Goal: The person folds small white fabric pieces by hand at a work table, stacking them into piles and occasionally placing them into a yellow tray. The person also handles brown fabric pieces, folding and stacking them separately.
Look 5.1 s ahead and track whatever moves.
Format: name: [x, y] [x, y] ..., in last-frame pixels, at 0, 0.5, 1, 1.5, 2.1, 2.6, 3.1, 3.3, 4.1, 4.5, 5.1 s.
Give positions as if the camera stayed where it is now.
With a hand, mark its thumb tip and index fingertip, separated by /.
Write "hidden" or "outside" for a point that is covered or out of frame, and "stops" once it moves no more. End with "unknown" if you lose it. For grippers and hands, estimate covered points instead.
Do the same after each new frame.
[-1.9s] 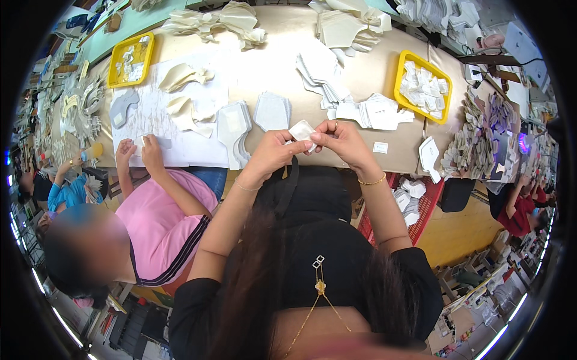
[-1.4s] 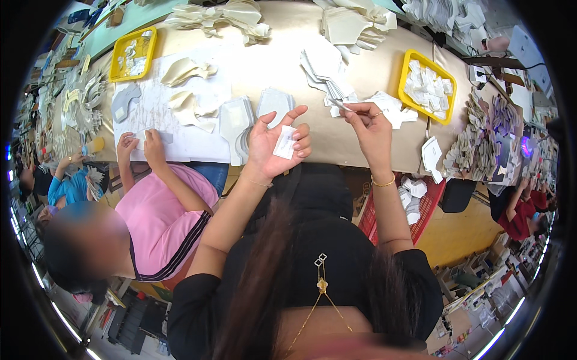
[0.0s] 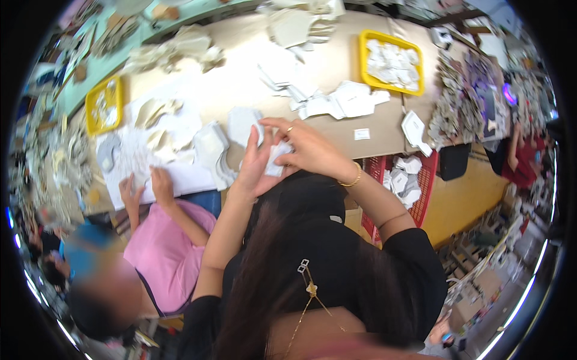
small white paper slips: [278, 159] [358, 78] [406, 79] hidden hidden hidden hidden hidden hidden hidden hidden
yellow tray full of white slips: [391, 63] [391, 63] [391, 63] [391, 63] [391, 63] [391, 63] [397, 63] [422, 64] [204, 48] [169, 39] [153, 51]
left hand: [250, 126]/[284, 121] [277, 127]/[289, 126] [276, 126]/[277, 125] [285, 137]/[285, 134] [273, 149]/[273, 142] [276, 143]/[275, 138] [283, 139]/[283, 134] [281, 138]/[286, 135] [274, 161]/[281, 157] [263, 166]/[269, 159] [254, 170]/[260, 162]
right hand: [282, 159]/[263, 122] [361, 75]/[362, 70] [403, 76]/[407, 77] [360, 132]/[369, 128] [407, 69]/[414, 67] [398, 72]/[405, 72] [420, 96]/[421, 95] [446, 92]/[443, 93] [267, 38]/[265, 39] [204, 42]/[206, 40] [178, 47]/[182, 39]

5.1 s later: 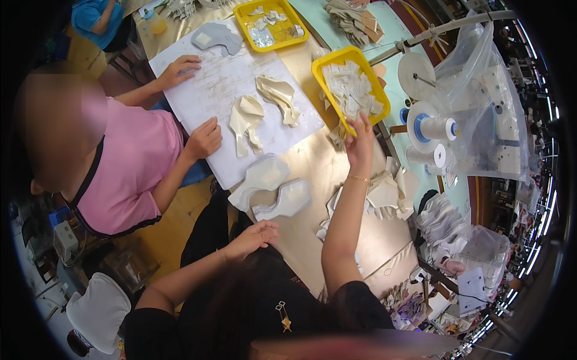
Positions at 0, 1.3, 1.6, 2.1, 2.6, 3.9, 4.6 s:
left hand: [274, 231]/[278, 228] [174, 270]/[180, 267] [167, 253]/[170, 243] [180, 279]/[182, 275] [206, 310]/[206, 304] [280, 347]/[279, 342] [303, 344]/[299, 340]
right hand: [359, 120]/[362, 114] [236, 249]/[235, 247] [194, 285]/[193, 285] [181, 308]/[180, 308] [200, 333]/[198, 331] [290, 356]/[287, 358] [332, 334]/[337, 329]

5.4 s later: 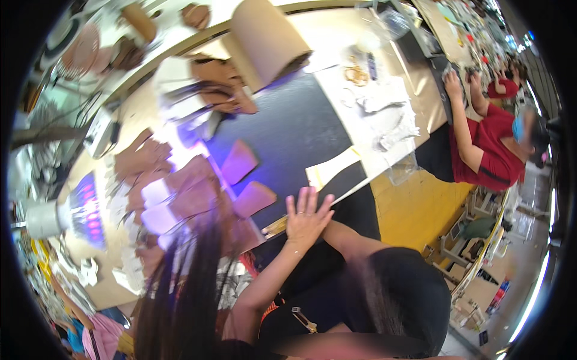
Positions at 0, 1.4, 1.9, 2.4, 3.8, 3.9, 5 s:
pale yellow pattern template: [334, 167] [335, 165] [326, 166] [324, 162] [326, 84] stops
curved brown cardboard form: [267, 42] [267, 42] [266, 39] [266, 35] [337, 154] [337, 156] [318, 174]
gray-white lining strip: hidden hidden hidden hidden [389, 136] [389, 136] [381, 120]
left hand: [331, 211]/[329, 192] [305, 148]/[310, 122] [280, 62]/[284, 34] [262, 55]/[264, 19] [328, 189]/[353, 153] [329, 186]/[356, 152] [147, 211]/[127, 215]
right hand: [303, 225]/[296, 214] [328, 195]/[319, 177] [320, 188]/[314, 165] [318, 184]/[317, 158] [399, 133]/[393, 124] [399, 134]/[394, 124] [388, 121]/[385, 116]

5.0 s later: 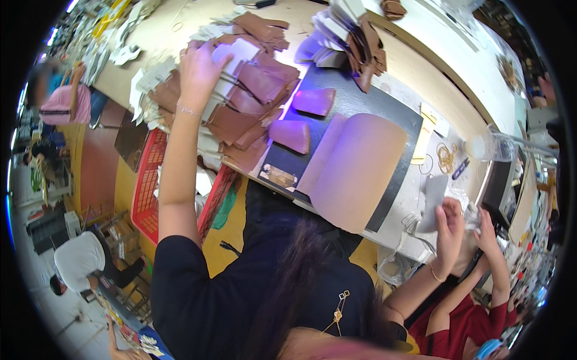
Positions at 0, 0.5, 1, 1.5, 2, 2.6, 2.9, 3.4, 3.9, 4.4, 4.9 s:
gray-white lining strip: [434, 202] [406, 180] [409, 191] [413, 195] [455, 198] [363, 200] [361, 197] [359, 198] [351, 195] [372, 199] [345, 188]
brown and white leather piece: [252, 63] [250, 76] [255, 95] [281, 116] [381, 217] [367, 189] [366, 188] [365, 187] [357, 184] [354, 181] [351, 178]
left hand: [224, 52]/[211, 38] [242, 72]/[234, 65] [249, 100]/[242, 96] [269, 105]/[269, 104] [345, 189]/[337, 184] [336, 139]/[339, 178] [337, 143]/[339, 180] [337, 176]/[337, 181] [327, 171]/[328, 177] [321, 172]/[322, 174] [322, 168]/[329, 170]
right hand: [438, 209]/[439, 203] [412, 185]/[413, 179] [415, 196]/[416, 189] [419, 202]/[420, 195] [459, 207]/[458, 199] [372, 197]/[374, 197] [367, 194]/[371, 195] [374, 208]/[380, 198] [369, 203]/[382, 187] [310, 209]/[330, 168] [341, 215]/[347, 178]

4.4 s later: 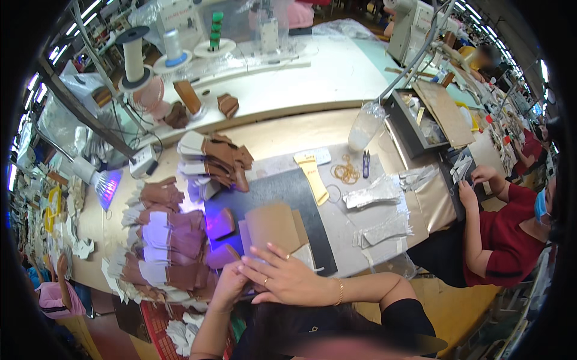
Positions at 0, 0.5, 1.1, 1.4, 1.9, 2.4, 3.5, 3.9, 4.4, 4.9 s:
gray-white lining strip: [300, 258] [271, 267] [279, 265] [282, 265] [310, 204] [292, 187] stops
brown and white leather piece: [277, 258] [270, 258] [278, 257] [280, 257] [309, 198] [291, 182] stops
left hand: [254, 268]/[259, 268] [256, 265]/[265, 261] [256, 265]/[267, 264] [254, 264]/[265, 262] [276, 193]/[281, 197] [268, 184]/[257, 175] [219, 304]/[213, 260] outside [90, 293]/[90, 267] [91, 284]/[96, 261]
right hand: [258, 297]/[246, 265] [283, 286]/[266, 261] [304, 269]/[297, 236] [322, 253]/[310, 223] [347, 230]/[332, 214] [376, 235]/[378, 223] [383, 235]/[384, 231] [384, 238]/[383, 238] [382, 247]/[383, 242] [381, 249]/[383, 245]

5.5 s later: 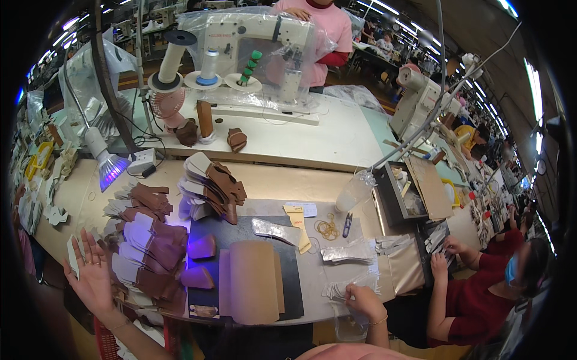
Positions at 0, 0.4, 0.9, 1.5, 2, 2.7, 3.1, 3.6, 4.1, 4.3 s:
gray-white lining strip: [347, 292] [347, 292] [347, 292] [346, 295] [362, 295] [350, 285] [345, 286] [314, 297] [342, 303] [345, 302]
brown and white leather piece: hidden hidden hidden hidden hidden [156, 230] [155, 228] [154, 238] [155, 233] [144, 240]
right hand: [347, 302]/[350, 298] [345, 303]/[348, 299] [345, 306]/[348, 301] [348, 304]/[352, 299] [379, 282]/[380, 271] [357, 283]/[355, 279] [353, 272]/[346, 278] [314, 292]/[309, 288] [332, 296]/[328, 293] [336, 294]/[331, 291]

